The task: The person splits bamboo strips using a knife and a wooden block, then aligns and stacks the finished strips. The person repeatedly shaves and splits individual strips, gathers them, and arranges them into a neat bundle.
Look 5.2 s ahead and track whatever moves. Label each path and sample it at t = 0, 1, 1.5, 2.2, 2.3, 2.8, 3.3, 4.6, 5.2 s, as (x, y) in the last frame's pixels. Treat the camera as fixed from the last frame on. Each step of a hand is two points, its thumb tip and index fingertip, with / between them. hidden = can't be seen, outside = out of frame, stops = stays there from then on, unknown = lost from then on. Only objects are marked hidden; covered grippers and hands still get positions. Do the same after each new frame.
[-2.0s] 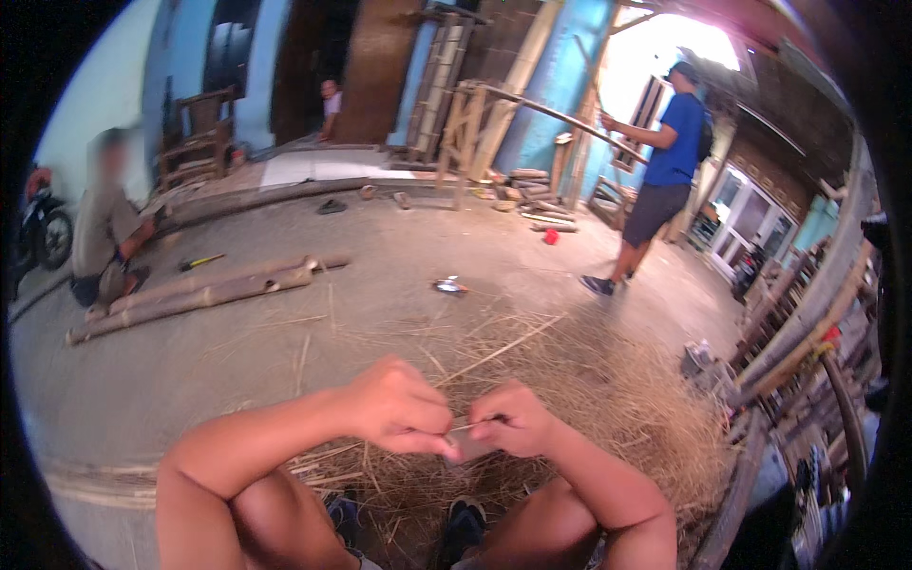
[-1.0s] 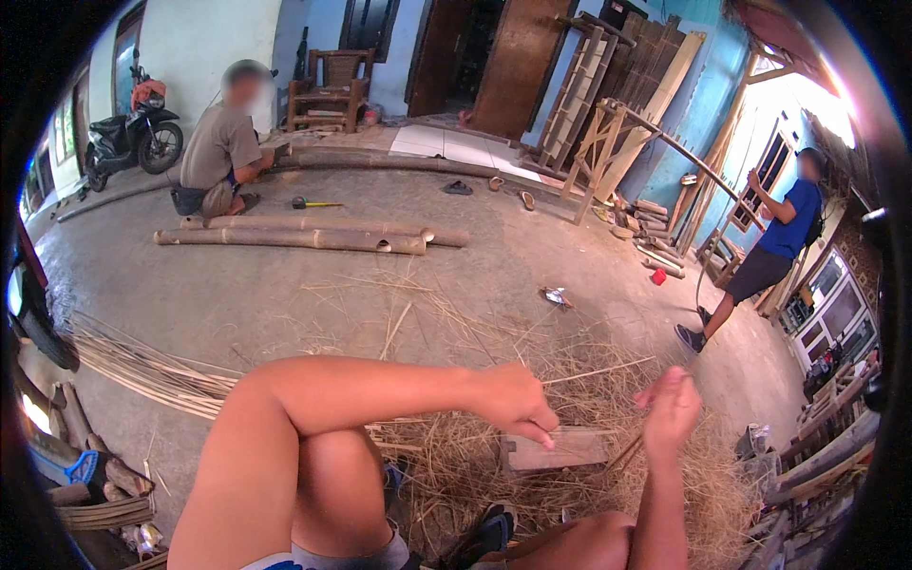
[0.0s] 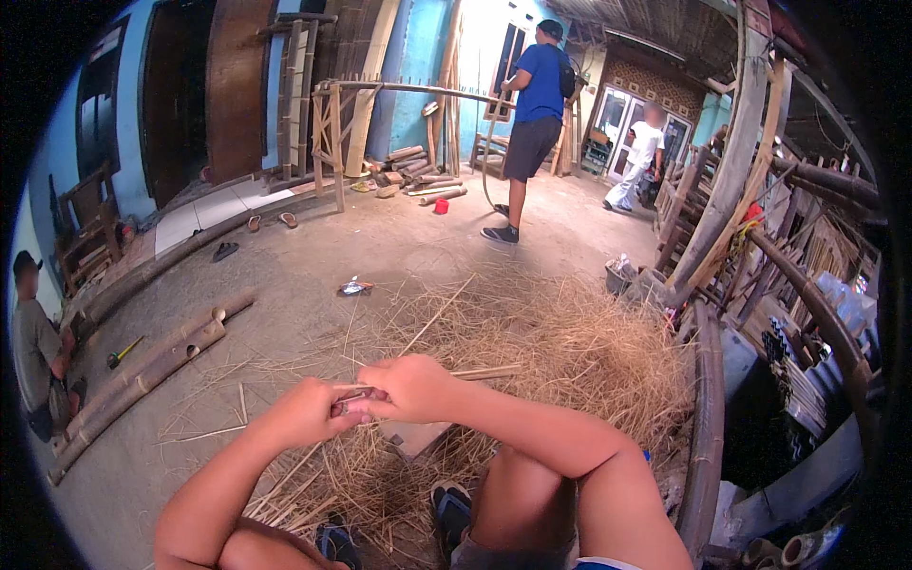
bundle of short bamboo strips: (435, 380) (489, 318) (417, 375) (406, 348) (387, 355) (451, 366) (443, 362) (464, 319) (452, 369)
left hand: (364, 422)/(353, 404) (287, 382)/(278, 383) (337, 389)/(322, 393) (331, 330)/(335, 356) (329, 323)/(339, 348) (356, 396)/(348, 408) (319, 370)/(323, 386) (337, 383)/(326, 390) (355, 400)/(339, 403)
right hand: (358, 410)/(370, 390) (450, 296)/(459, 294) (364, 390)/(373, 375) (365, 335)/(378, 330) (352, 344)/(362, 343) (381, 395)/(400, 385) (393, 368)/(404, 369) (437, 303)/(436, 307) (388, 387)/(391, 381)

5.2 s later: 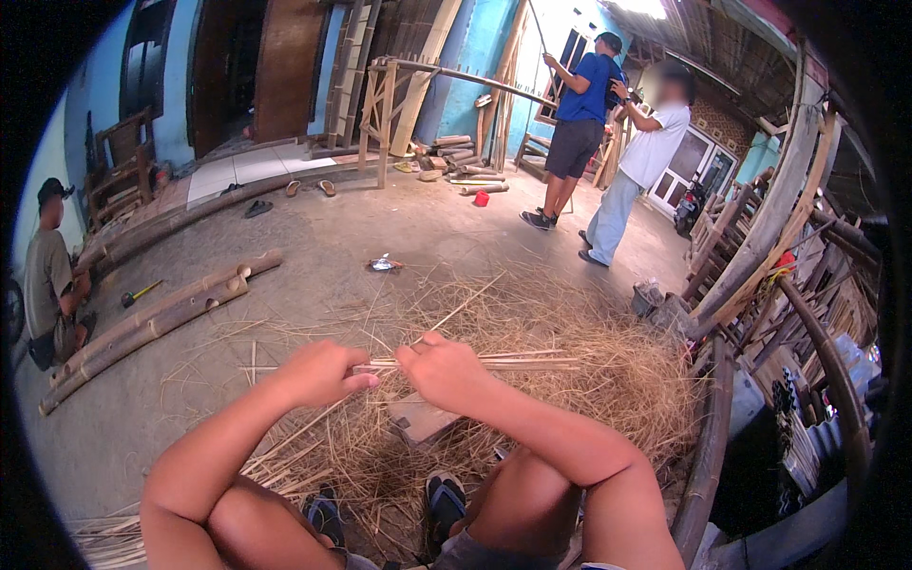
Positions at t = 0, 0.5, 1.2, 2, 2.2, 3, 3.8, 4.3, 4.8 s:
bundle of short bamboo strips: (477, 362) (466, 358) (460, 345) (422, 356) (423, 342) (479, 364) (431, 364) (426, 376) (410, 364)
left hand: (374, 377)/(357, 377) (367, 370)/(354, 374) (367, 357)/(358, 371) (357, 311)/(364, 333) (360, 295)/(367, 318) (364, 355)/(359, 370) (379, 345)/(379, 337) (380, 334)/(379, 321) (383, 329)/(390, 303)
right hand: (409, 370)/(414, 363) (405, 368)/(410, 358) (410, 354)/(411, 346) (389, 335)/(401, 336) (389, 323)/(400, 326) (415, 360)/(427, 359) (396, 331)/(403, 337) (389, 336)/(391, 333) (380, 333)/(388, 303)

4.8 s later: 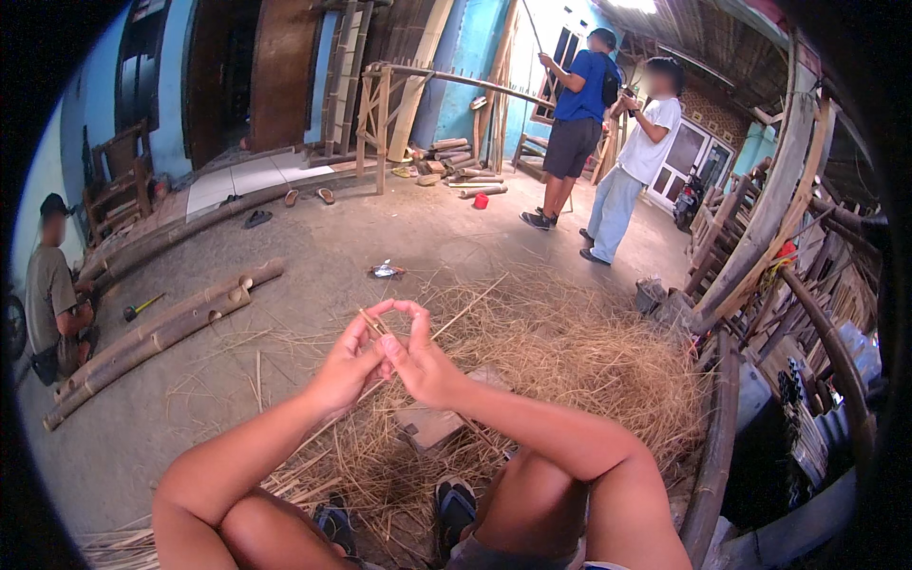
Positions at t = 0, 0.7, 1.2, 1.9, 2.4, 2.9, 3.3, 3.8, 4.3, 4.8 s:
bundle of short bamboo strips: (416, 370) (379, 337) (579, 305) (701, 378) hidden hidden hidden hidden hidden hidden
left hand: (389, 337)/(394, 310) (319, 293)/(334, 295) (330, 341)/(342, 347) (321, 383)/(331, 377) (401, 477)/(440, 486) (489, 561)/outside outside outside outside outside
right hand: (386, 341)/(392, 310) (388, 361)/(395, 355) (567, 317)/(566, 327) (673, 364)/(695, 358) (513, 379)/(518, 360) (475, 429)/(473, 403) (474, 430)/(470, 405) (471, 427)/(464, 402) stops

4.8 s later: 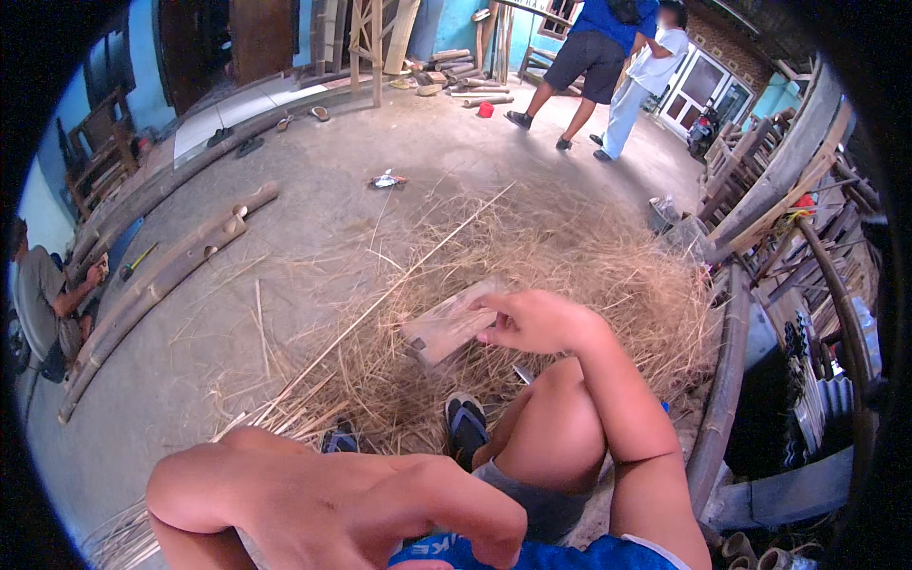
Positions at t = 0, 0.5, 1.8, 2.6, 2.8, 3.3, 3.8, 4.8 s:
left hand: (488, 566)/outside outside (397, 461)/(404, 435) (358, 416)/(381, 413) (358, 419)/(380, 418) (354, 427)/(370, 428) (346, 431)/(361, 431) unknown

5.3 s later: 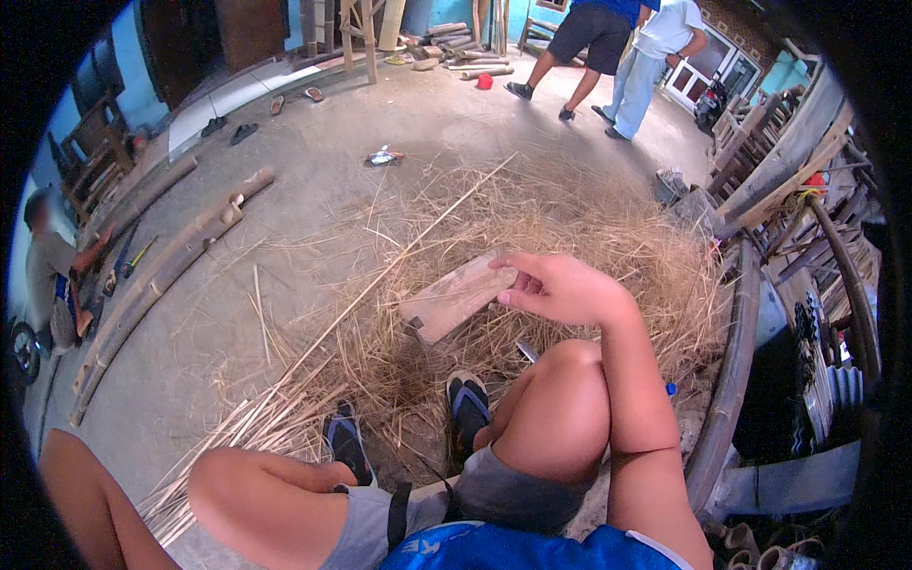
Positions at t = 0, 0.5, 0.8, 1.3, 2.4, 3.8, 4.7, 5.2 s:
long thin bamboo strip: (363, 292) (363, 292) (363, 292) (363, 292) (363, 292) (298, 340) (257, 295) (202, 255)
right hand: (503, 300)/(495, 267) (506, 293)/(501, 262) (500, 308)/(497, 278) (493, 310)/(491, 282) (523, 305)/(511, 279) (525, 301)/(505, 274) (515, 304)/(500, 274) (509, 305)/(495, 276)

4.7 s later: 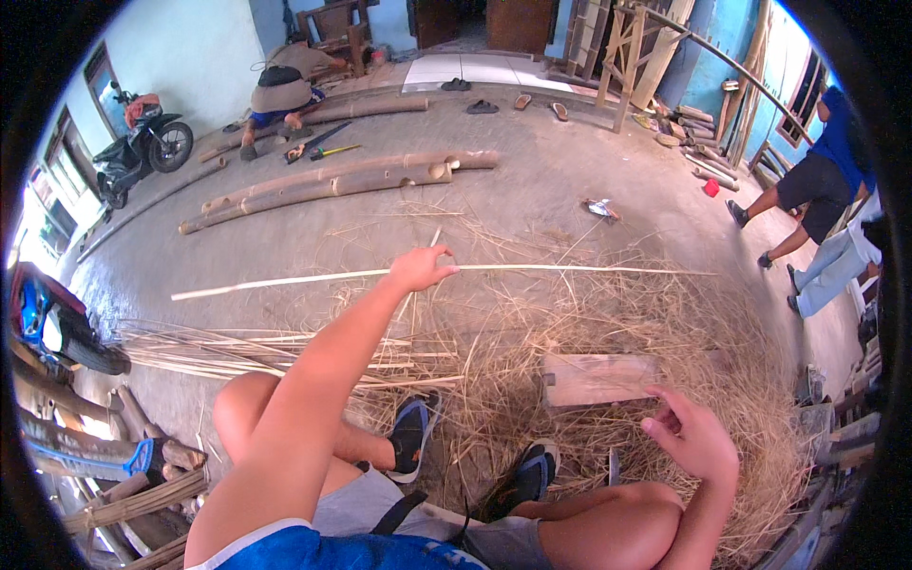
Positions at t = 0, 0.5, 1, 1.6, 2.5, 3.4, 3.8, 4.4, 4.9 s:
long thin bamboo strip: (442, 268) (420, 203) (427, 252) (549, 260) (622, 312) (697, 414) (697, 414) (701, 377) (738, 368)
left hand: (456, 269)/(445, 256) (427, 204)/(413, 178) (414, 249)/(407, 230) (393, 244)/(398, 203) (401, 284)/(420, 247) (325, 305)/(348, 240) (358, 299)/(373, 262) (449, 323)/(428, 338) (565, 380)/(552, 380)
right hand: (648, 428)/(653, 393) (643, 425)/(648, 392) (649, 414)/(657, 379) (644, 378)/(665, 335) (646, 363)/(681, 312) (707, 360)/(704, 368) (730, 366)/(727, 392) (746, 356)/(747, 366) (653, 433)/(661, 431)

